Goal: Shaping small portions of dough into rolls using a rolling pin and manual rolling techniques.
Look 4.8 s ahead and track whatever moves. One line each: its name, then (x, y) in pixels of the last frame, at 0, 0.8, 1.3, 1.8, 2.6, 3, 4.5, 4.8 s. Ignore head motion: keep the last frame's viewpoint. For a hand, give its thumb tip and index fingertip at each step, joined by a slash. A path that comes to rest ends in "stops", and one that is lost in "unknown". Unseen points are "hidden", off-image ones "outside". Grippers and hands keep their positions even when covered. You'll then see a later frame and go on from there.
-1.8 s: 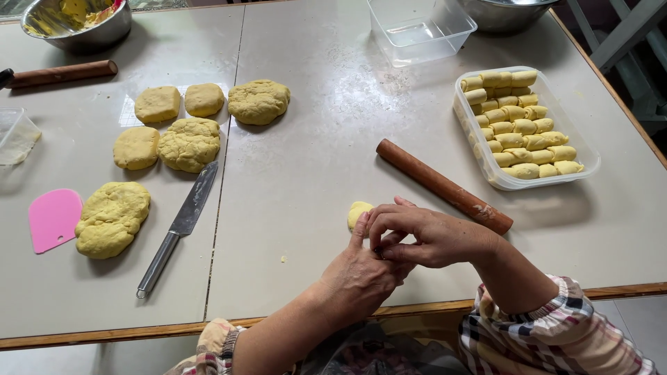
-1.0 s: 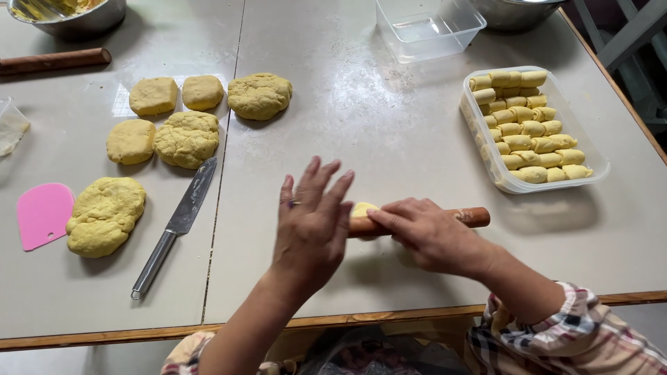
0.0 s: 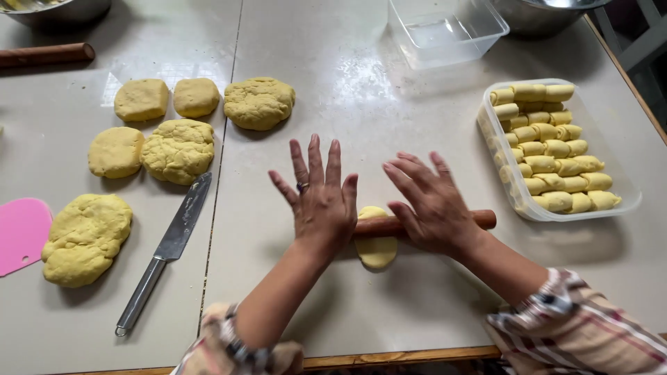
brown wooden rolling pin: (411, 224) (405, 197) (397, 177) (391, 179) (400, 249) (404, 254) (463, 225) (467, 187)
left hand: (358, 179)/(339, 146) (367, 164)/(346, 145) (345, 121)/(321, 105) (321, 125)/(307, 103) (375, 246)/(357, 207) (362, 221)/(339, 192) (324, 230)/(314, 195) (356, 191)/(347, 168)
right hand: (385, 209)/(381, 168) (369, 174)/(371, 154) (367, 126)/(367, 107) (388, 191)/(380, 164) (390, 258)/(385, 219) (367, 235)/(368, 202) (437, 221)/(441, 194) (439, 181)/(443, 148)

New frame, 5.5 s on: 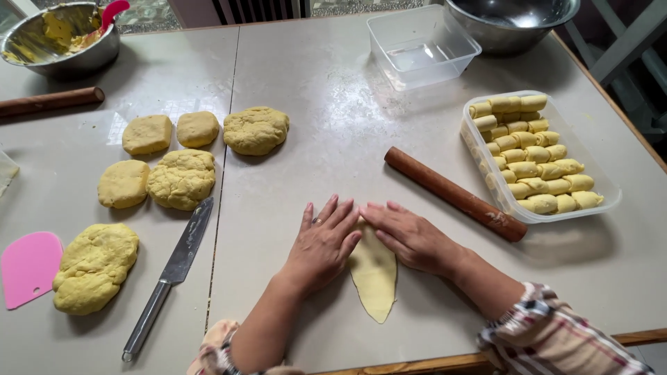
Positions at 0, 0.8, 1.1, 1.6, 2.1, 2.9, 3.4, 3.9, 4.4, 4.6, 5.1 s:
small yellow dough piece: (372, 266) (375, 274) (375, 288) (378, 284) (378, 283) (381, 307) (380, 320) (390, 304) (386, 299) (393, 286) (367, 261)
left hand: (362, 234)/(359, 211) (361, 267)/(362, 236) (367, 293)/(365, 255) (365, 331)/(368, 291) (377, 299)/(351, 249) (377, 319)/(372, 287) (379, 332)/(377, 310) (386, 318)/(390, 290) (391, 313)/(389, 280) (398, 308)/(374, 260) (370, 270)/(357, 237)
right hand: (375, 230)/(359, 209) (390, 250)/(370, 234) (383, 279)/(363, 253) (397, 300)/(375, 269) (375, 257)/(354, 240) (389, 326)/(371, 298) (385, 336)/(382, 316) (397, 325)/(383, 305) (392, 321)/(394, 296) (396, 304)/(399, 286) (425, 233)/(433, 206)

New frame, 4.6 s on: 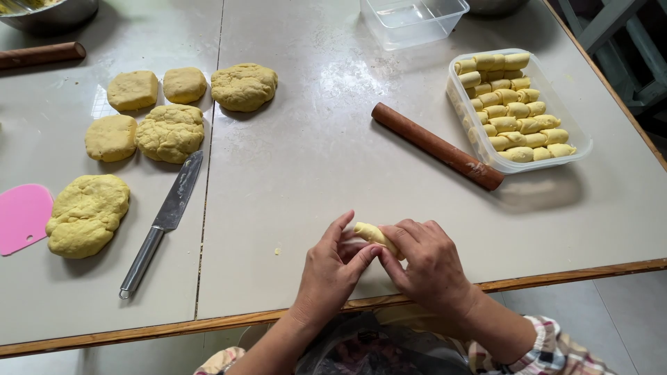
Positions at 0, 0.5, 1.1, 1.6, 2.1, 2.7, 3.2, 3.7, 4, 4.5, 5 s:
brown wooden rolling pin: (437, 146) (437, 146) (420, 184) (381, 204) (374, 183) (371, 175) (368, 163) (359, 143) (356, 136) (352, 160) (362, 189)
small yellow dough piece: (375, 237) (351, 218) (344, 202) (333, 189) stops
left hand: (378, 252)/(356, 211) (353, 220)/(341, 192) (353, 207)/(333, 190) (338, 193)/(326, 165) (330, 159)/(308, 143) (339, 163)/(321, 139) (324, 120)/(304, 105) (326, 136)/(315, 120) (318, 102)/(301, 88) (321, 114)/(312, 96) (340, 209)/(327, 172)
right hand: (376, 247)/(379, 231) (406, 186)/(414, 160) (421, 196)/(404, 165) (372, 214)/(353, 190) (355, 169)/(349, 153) (353, 183)/(351, 155) (343, 143)/(344, 123) (331, 147)/(336, 124) (326, 113)/(332, 103) (325, 172)/(338, 157) (335, 225)/(335, 183)

